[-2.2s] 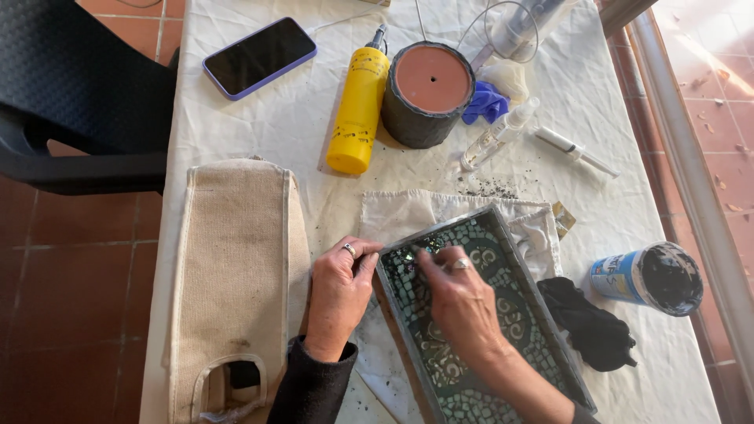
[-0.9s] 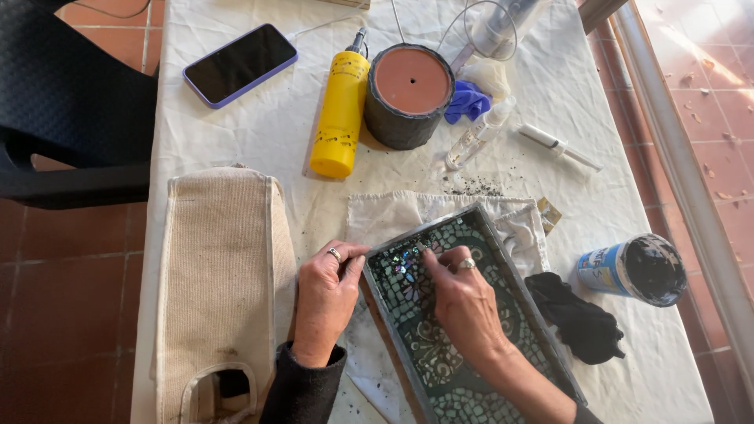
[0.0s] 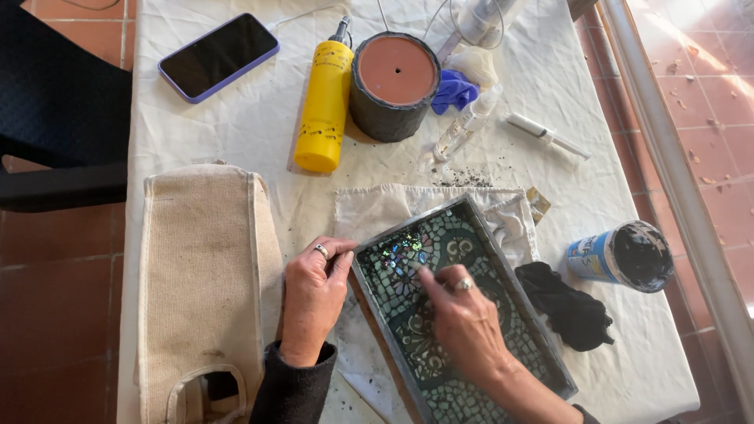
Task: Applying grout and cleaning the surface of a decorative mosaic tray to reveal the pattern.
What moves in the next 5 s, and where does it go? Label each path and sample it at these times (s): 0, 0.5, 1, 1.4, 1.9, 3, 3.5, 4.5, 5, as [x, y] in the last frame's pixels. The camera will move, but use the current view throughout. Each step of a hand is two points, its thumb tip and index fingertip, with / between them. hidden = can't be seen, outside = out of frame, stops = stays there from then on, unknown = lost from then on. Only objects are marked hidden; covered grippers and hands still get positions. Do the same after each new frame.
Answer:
small metal scraper: [416, 266] [401, 272] [404, 286] [397, 279] [401, 283] [400, 291] [441, 312] [478, 273] [473, 276]
right hand: [439, 298]/[418, 272] [429, 303]/[408, 276] [432, 317]/[408, 289] [425, 308]/[404, 282] [431, 312]/[407, 284] [423, 332]/[399, 292] [455, 345]/[441, 316] [484, 302]/[484, 274] [483, 304]/[480, 277]

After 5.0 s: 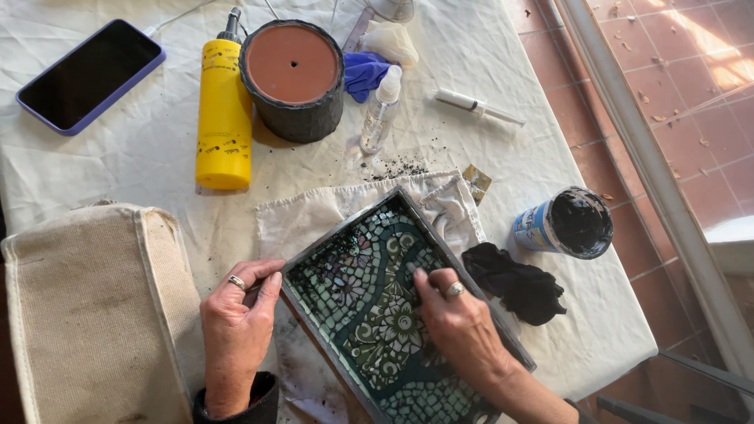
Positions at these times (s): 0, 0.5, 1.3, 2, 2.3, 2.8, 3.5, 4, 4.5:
small metal scraper: [415, 269] [428, 279] [472, 312] [457, 283] [454, 281] [451, 281] [440, 276] [439, 278] [434, 281]
right hand: [429, 295]/[421, 269] [443, 308]/[440, 282] [481, 342]/[478, 320] [469, 311]/[465, 288] [466, 311]/[460, 287] [463, 308]/[455, 286] [457, 301]/[449, 279] [454, 305]/[445, 283] [449, 304]/[442, 283]

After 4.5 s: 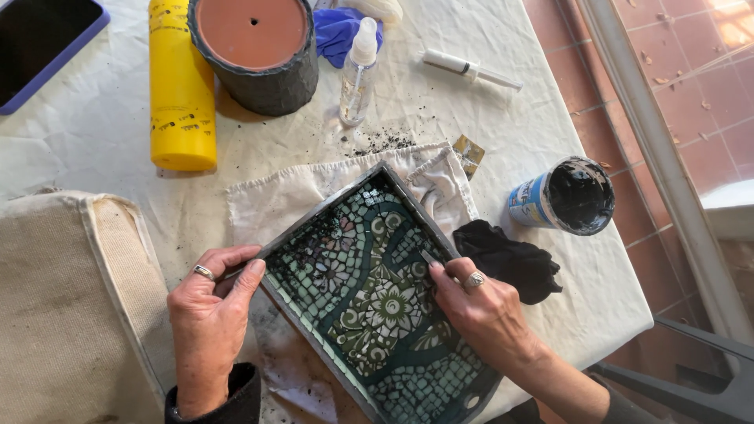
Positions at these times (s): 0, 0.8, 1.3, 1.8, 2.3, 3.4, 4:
green mosaic tray: [389, 303] [394, 303] [380, 307] [377, 342] [354, 345] [86, 415] outside
small metal scraper: [430, 260] [531, 306] [531, 331] [522, 349] [531, 386] [501, 248] [406, 244]
blue and white tub of black grout: [563, 197] [563, 197] [563, 197] [563, 197] [563, 197] [511, 219] [396, 233]
left hand: [261, 268]/[259, 254] [285, 322]/[268, 311] [352, 390]/[330, 399] outside/[300, 406] [289, 420]/[274, 376] outside unknown
right hand: [446, 284]/[438, 262] [529, 319]/[534, 323] [502, 343]/[505, 334] [485, 365]/[500, 377] [490, 394]/[491, 401] [486, 255]/[524, 203] [382, 274]/[416, 194]

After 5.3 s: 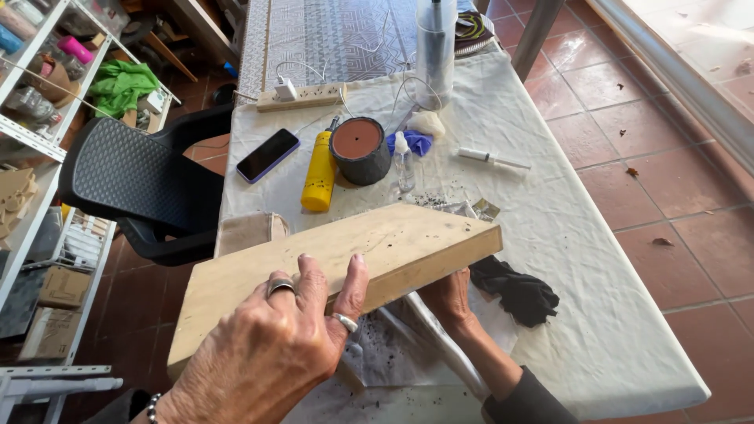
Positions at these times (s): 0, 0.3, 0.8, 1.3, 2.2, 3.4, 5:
green mosaic tray: [336, 271] [346, 256] [354, 251] [350, 289] [358, 271] [344, 271] [344, 271]
blue and white tub of black grout: hidden hidden [429, 246] [544, 230] [535, 238] stops
beige canvas bag: [250, 233] [250, 233] [250, 233] [250, 233] [250, 233] [227, 279] [170, 287]
left hand: [301, 297]/[349, 247] [298, 294]/[347, 250] [272, 303]/[309, 238] [305, 319]/[302, 310] [401, 315]/[389, 317] [262, 365]/[250, 341] [241, 241]/[238, 234]
right hand: [403, 265]/[429, 243] [406, 269]/[433, 238] [417, 276]/[445, 227] [523, 257]/[547, 231] [448, 333]/[458, 301] [492, 303]/[485, 282] [400, 295]/[391, 292]

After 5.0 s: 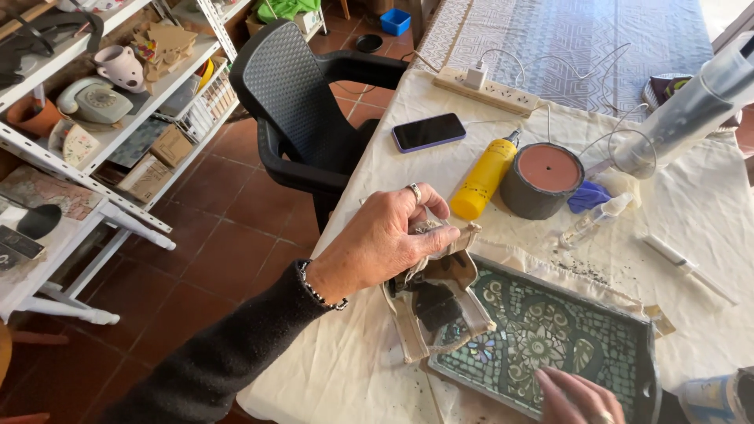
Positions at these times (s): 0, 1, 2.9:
beige canvas bag: [430, 289] [413, 275] [415, 260]
left hand: [449, 239]/[441, 226] [417, 196]/[412, 183] [399, 163]/[403, 169]
right hand: [538, 377]/[530, 369] [428, 313]/[424, 289] [627, 346]/[621, 334]

